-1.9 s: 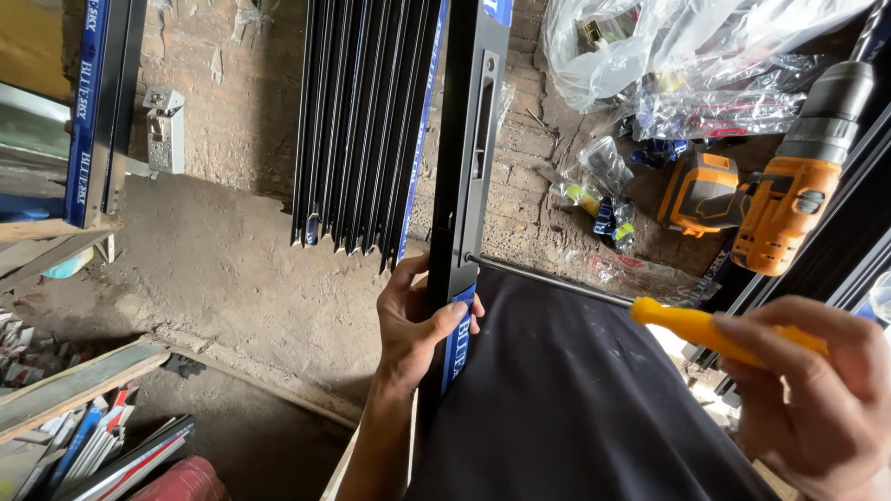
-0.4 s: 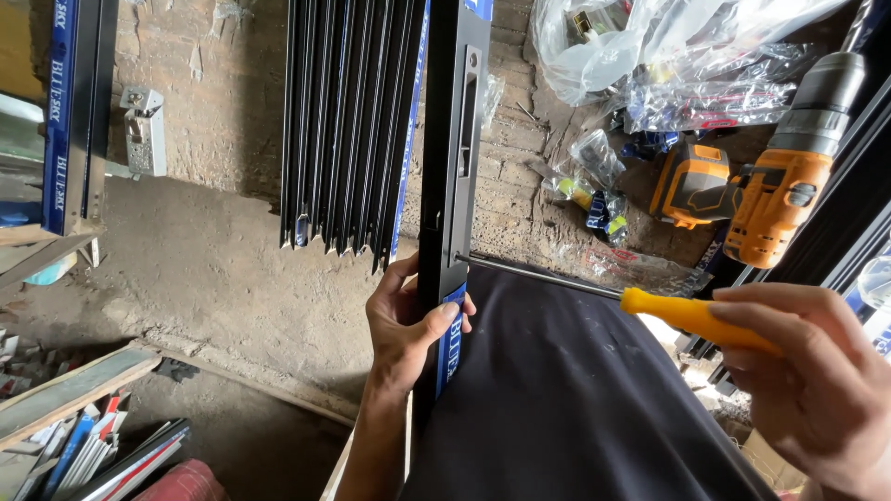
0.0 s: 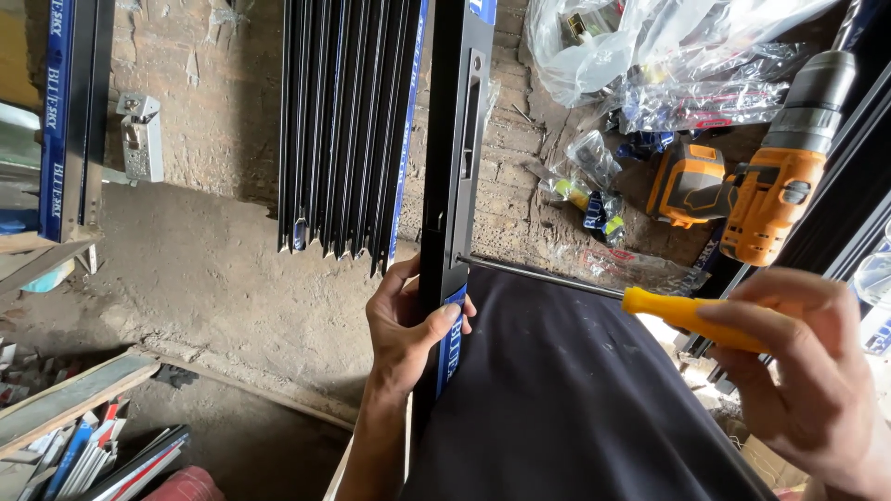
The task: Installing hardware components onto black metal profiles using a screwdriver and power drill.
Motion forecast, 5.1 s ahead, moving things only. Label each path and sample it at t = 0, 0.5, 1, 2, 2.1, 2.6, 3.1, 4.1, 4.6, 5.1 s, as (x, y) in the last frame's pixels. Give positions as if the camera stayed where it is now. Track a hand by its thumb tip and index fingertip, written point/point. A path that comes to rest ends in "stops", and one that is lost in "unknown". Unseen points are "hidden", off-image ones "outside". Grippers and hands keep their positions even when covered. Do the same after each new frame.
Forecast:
black metal profile with blue tape and latch: (452, 174) (440, 172) (456, 173) (447, 163) (448, 162) (465, 167) (489, 162) (658, 334) (666, 358) (632, 334)
yellow-handled screwdriver: (640, 302) (591, 340) (580, 357) (579, 347) (584, 349) (593, 346) (599, 336) (768, 343) (770, 390) (734, 352)
left hand: (457, 305)/(440, 259) (426, 317)/(410, 272) (413, 336)/(395, 283) (419, 326)/(410, 258) (425, 323)/(425, 275) (432, 321)/(424, 258) (451, 310)/(442, 250) (501, 268)/(484, 292) (534, 222)/(541, 228) (526, 205)/(528, 200)
right hand: (727, 343)/(714, 303) (646, 385)/(613, 336) (622, 378)/(579, 360) (600, 383)/(585, 338) (607, 377)/(597, 337) (612, 371)/(604, 337) (625, 361)/(609, 327) (861, 308)/(768, 244) (840, 391)/(762, 302) (764, 332)/(734, 273)

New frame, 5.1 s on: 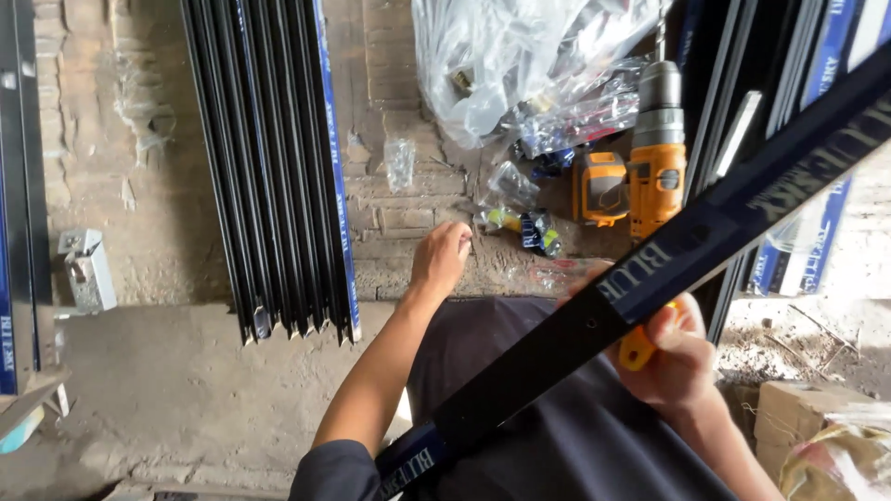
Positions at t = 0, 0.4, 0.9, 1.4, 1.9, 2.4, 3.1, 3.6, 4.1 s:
black metal profile with blue tape and latch: (557, 348) (571, 360) (578, 339) (668, 279) (688, 245) (659, 226) (529, 214) (329, 302) (387, 142)
yellow-handled screwdriver: (640, 341) (657, 360) (652, 347) (648, 332) (640, 325) (627, 305) (573, 239) (476, 227) (487, 221)
left hand: (467, 244)/(467, 239) (482, 234)/(481, 233) (527, 254)/(529, 246) (594, 330)/(599, 325) (579, 320)/(572, 334) (559, 315)/(557, 328) (503, 334)/(466, 312) (377, 371)/(336, 340) (364, 287)/(432, 282)
right hand: (658, 318)/(621, 272) (686, 342)/(629, 300) (669, 329)/(611, 285) (647, 324)/(609, 289) (630, 313)/(593, 286) (600, 300)/(575, 275) (532, 267)/(545, 266) (492, 246)/(492, 247) (490, 252)/(485, 245)

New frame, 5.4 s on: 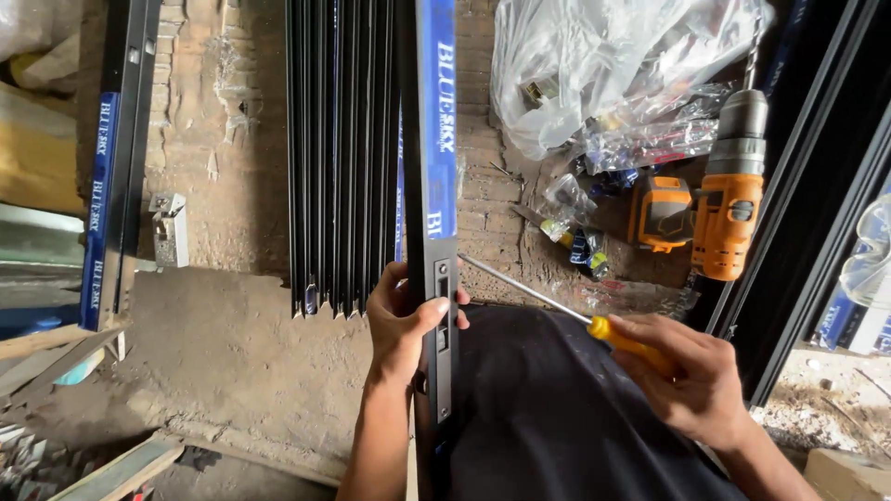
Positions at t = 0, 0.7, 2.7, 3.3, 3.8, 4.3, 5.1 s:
black metal profile with blue tape and latch: (436, 285) (444, 280) hidden hidden hidden (439, 130) (436, 267)
yellow-handled screwdriver: (596, 326) (616, 308) hidden hidden (656, 324) (628, 308) (616, 319)
right hand: (618, 356)/(614, 325) (686, 340)/(675, 329) (646, 372)/(616, 337) (633, 424)/(593, 387) (682, 334)/(695, 322) (712, 327)/(672, 314) (686, 340)/(664, 318)

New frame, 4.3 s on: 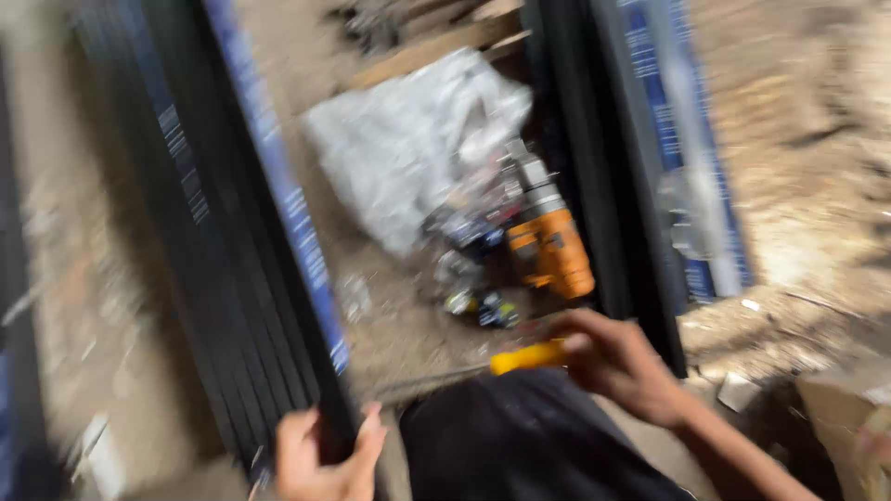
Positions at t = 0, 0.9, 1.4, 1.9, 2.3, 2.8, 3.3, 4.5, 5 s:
black metal profile with blue tape and latch: (295, 285) (328, 406) (341, 369) (345, 347) (330, 343) (332, 357) (320, 397) (131, 482) (56, 455)
yellow-handled screwdriver: (498, 365) (518, 369) (534, 424) (552, 345) (530, 368) (534, 397) (454, 414) (390, 311) (390, 311)
left hand: (379, 411)/(338, 415) (371, 445)/(327, 447) (354, 499)/(321, 489) (357, 473)/(327, 453) (353, 468)/(323, 464) (361, 471)/(333, 464) outside outside outside
right hand: (572, 347)/(544, 349) (564, 366)/(539, 355) (547, 434)/(518, 438) (564, 376)/(542, 337) (536, 379)/(527, 366) (539, 395)/(535, 400) (463, 444)/(444, 432) (105, 423)/(120, 395) outside

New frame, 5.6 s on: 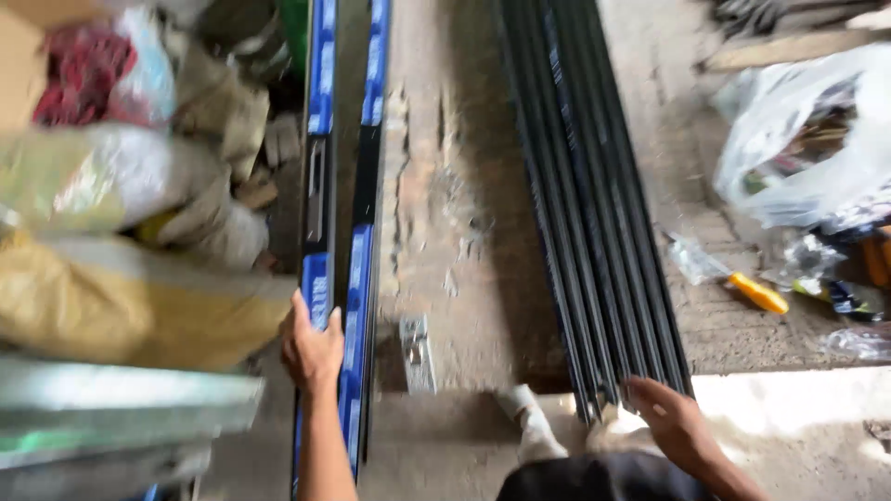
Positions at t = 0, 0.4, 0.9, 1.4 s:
black metal profile with blue tape and latch: (317, 202) (334, 176) (367, 181) (367, 181)
left hand: (335, 317)/(296, 296) (335, 286)/(315, 260) (610, 429)/(620, 411) (559, 412)/(555, 386)
right hand: (632, 408)/(625, 390) (725, 435)/(714, 417) (672, 407)/(678, 392) (677, 408)/(684, 380)

